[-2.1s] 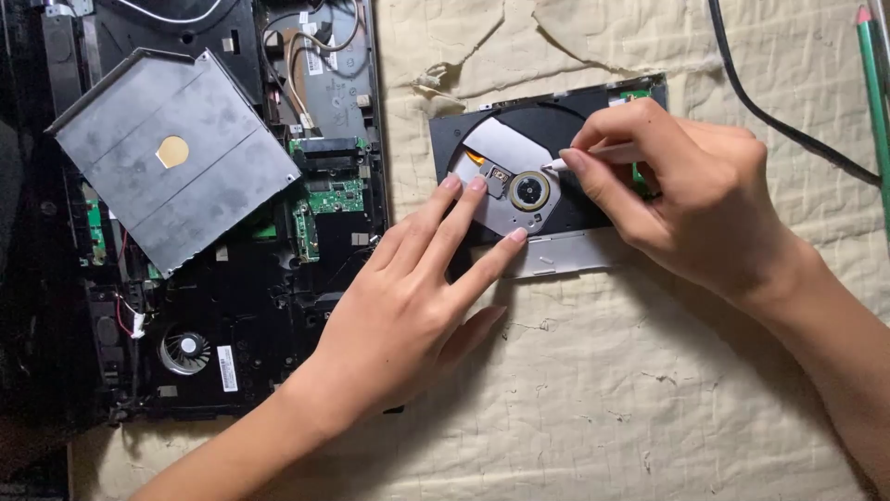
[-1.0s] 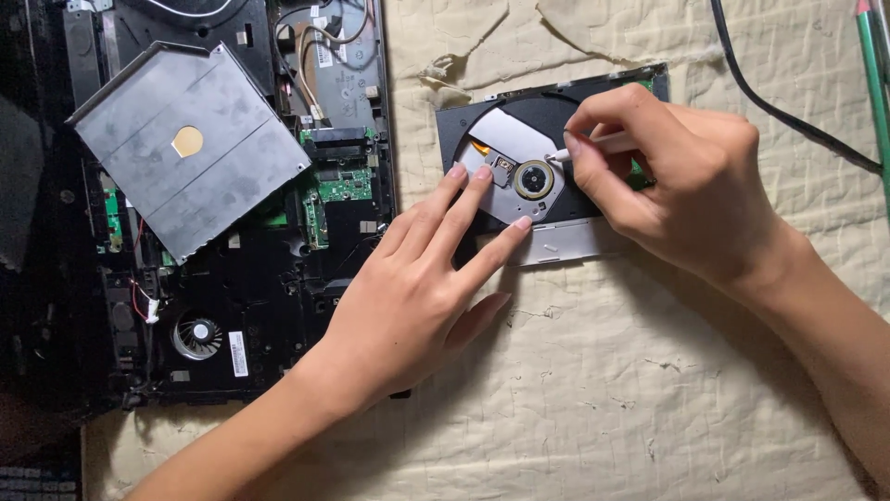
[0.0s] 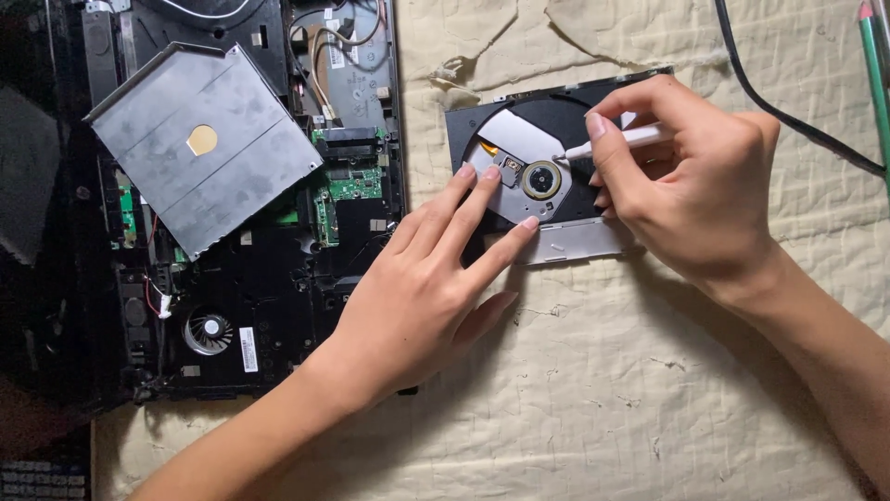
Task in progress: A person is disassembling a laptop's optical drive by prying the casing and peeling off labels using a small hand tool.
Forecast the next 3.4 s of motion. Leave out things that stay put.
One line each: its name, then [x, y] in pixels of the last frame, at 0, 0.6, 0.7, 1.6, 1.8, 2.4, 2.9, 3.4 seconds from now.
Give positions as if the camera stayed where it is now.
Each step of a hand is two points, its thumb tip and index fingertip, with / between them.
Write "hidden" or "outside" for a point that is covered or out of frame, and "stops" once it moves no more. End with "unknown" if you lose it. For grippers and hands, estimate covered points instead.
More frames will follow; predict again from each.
small white screwdriver: [617, 141] hidden hidden hidden hidden hidden [578, 135] hidden
right hand: [592, 112]/[594, 124] [551, 141]/[557, 128] [553, 140]/[537, 108] [550, 150]/[535, 97] [543, 142]/[561, 91] [559, 136]/[553, 99] [571, 150]/[556, 120] [569, 145]/[552, 107]

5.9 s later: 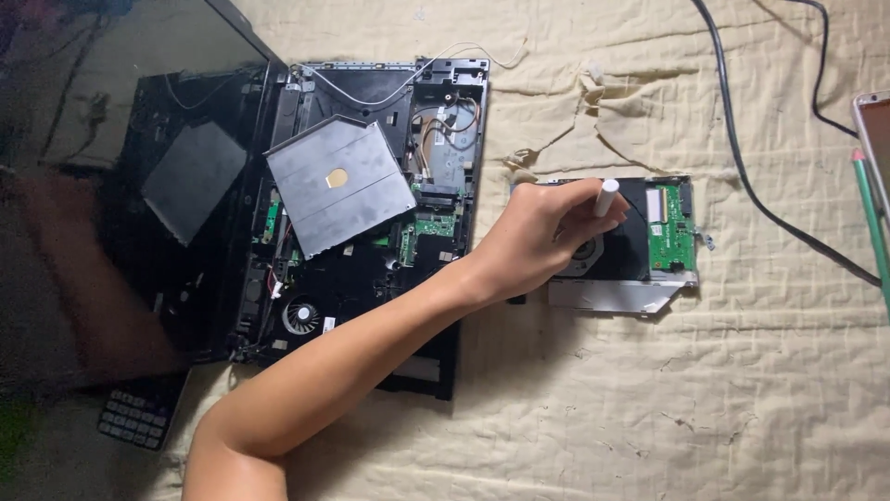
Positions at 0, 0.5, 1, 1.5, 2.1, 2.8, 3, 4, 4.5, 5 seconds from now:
small white screwdriver: [605, 199] [607, 204] [608, 200] [602, 204] hidden hidden hidden hidden hidden [838, 247]
left hand: [612, 219]/[617, 221] [604, 221]/[609, 224] [581, 233]/[617, 225] [593, 221]/[598, 230] [606, 225]/[604, 204] [620, 223]/[618, 207] [613, 221]/[600, 217] [585, 243]/[620, 204] [578, 244]/[616, 211] [506, 242]/[517, 127]

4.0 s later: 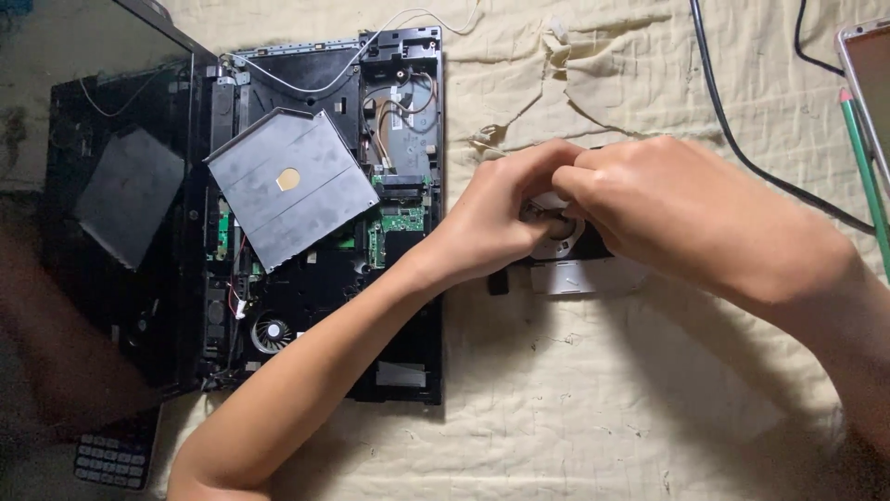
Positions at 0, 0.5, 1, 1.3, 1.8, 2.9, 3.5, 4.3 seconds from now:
small white screwdriver: hidden hidden [828, 204] [833, 193] [880, 204] [791, 248] [685, 349] hidden
silver metal drive cover with label: [291, 185] [291, 185] [291, 185] [291, 185] [323, 175] [298, 109] [497, 260] [739, 339]
left hand: [558, 225]/[592, 179] [551, 227]/[588, 187] [468, 238]/[466, 105] [362, 228]/[307, 91] [383, 226]/[312, 60] [321, 285]/[313, 275] [581, 297]/[542, 409] [666, 426]/[714, 294]
right hand: [588, 203]/[598, 218] [582, 190]/[585, 201] [792, 183]/[797, 179] [818, 177]/[813, 178] [881, 192]/[870, 181] [810, 206]/[764, 235] [695, 310]/[658, 323] [795, 224]/[774, 224]

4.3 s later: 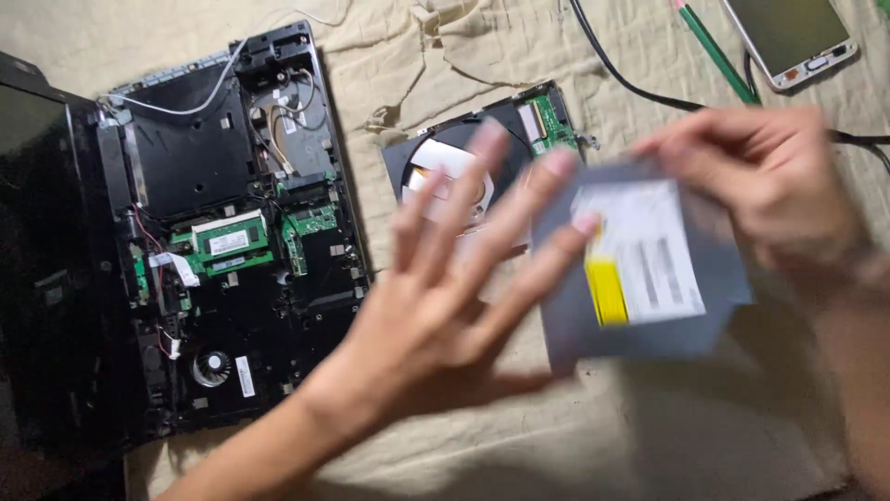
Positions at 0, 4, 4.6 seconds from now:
silver metal drive cover with label: [642, 262] [410, 178] [472, 163]
left hand: [586, 362]/[578, 221] [461, 137]/outside [500, 249]/[470, 84]
right hand: [669, 137]/[653, 142] [629, 263]/[653, 227] [561, 205]/[594, 183]

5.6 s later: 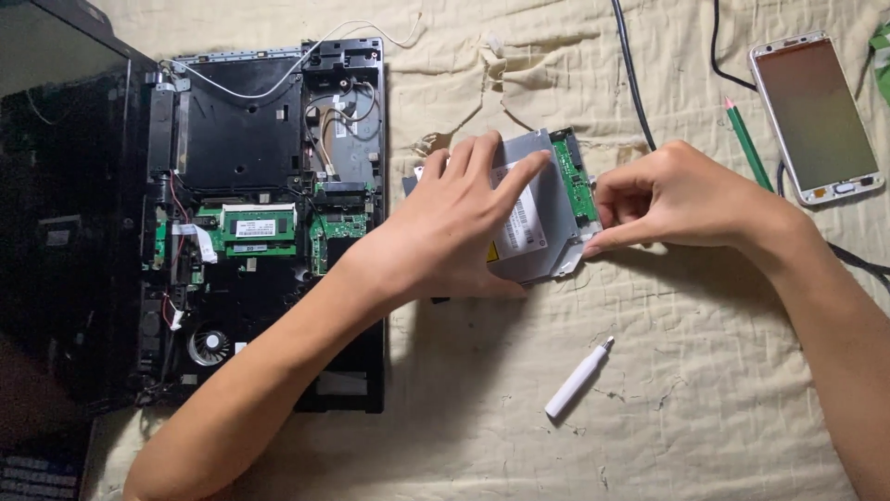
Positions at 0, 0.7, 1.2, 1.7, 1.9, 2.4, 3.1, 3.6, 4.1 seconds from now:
silver metal drive cover with label: [509, 212] [499, 212] [493, 215] [480, 207] [461, 215] [523, 213] stops
left hand: [519, 302]/[543, 153] [458, 316]/[533, 166] [450, 314]/[531, 161] [438, 263]/[522, 149] [415, 283]/[504, 150] [488, 320]/[546, 163] [483, 311]/[559, 167] [485, 303]/[557, 170] [489, 301]/[559, 177]
right hand: [594, 258]/[620, 238] [594, 257]/[618, 237] [596, 253]/[617, 241] [593, 257]/[619, 242] [593, 257]/[618, 240] [601, 253]/[612, 239] [604, 249]/[612, 241] [602, 248]/[615, 243] [589, 237]/[613, 247]

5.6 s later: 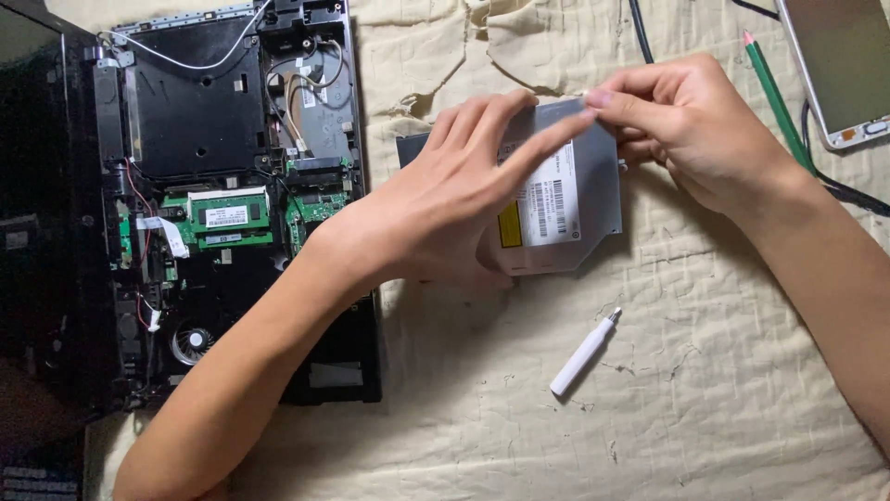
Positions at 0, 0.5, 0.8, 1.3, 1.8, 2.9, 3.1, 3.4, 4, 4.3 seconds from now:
silver metal drive cover with label: [545, 188] [533, 190] [533, 189] [528, 186] [510, 146] [549, 28] [552, 32] [549, 30] [512, 35] [506, 33]
black optical drive body with green circuit board: [509, 181] [498, 188] [499, 187] [492, 184] [478, 168] [504, 29] [507, 28] [507, 25] [478, 20] [472, 17]
left hand: [511, 292]/[582, 112] [482, 115]/[456, 143] [485, 117]/[469, 139] [471, 108]/[467, 128] [439, 68]/[434, 101] [484, 82]/[488, 72] [484, 79]/[479, 75] [481, 74]/[491, 83] [482, 90]/[468, 48] [479, 87]/[468, 43]
right hand: [587, 102]/[582, 128] [589, 98]/[578, 120] [587, 98]/[576, 116] [583, 167]/[562, 176] [587, 183]/[569, 190] [648, 37]/[588, 98] [628, 55]/[583, 88] [612, 75]/[571, 90] [571, 239]/[623, 235] [601, 364]/[565, 345]

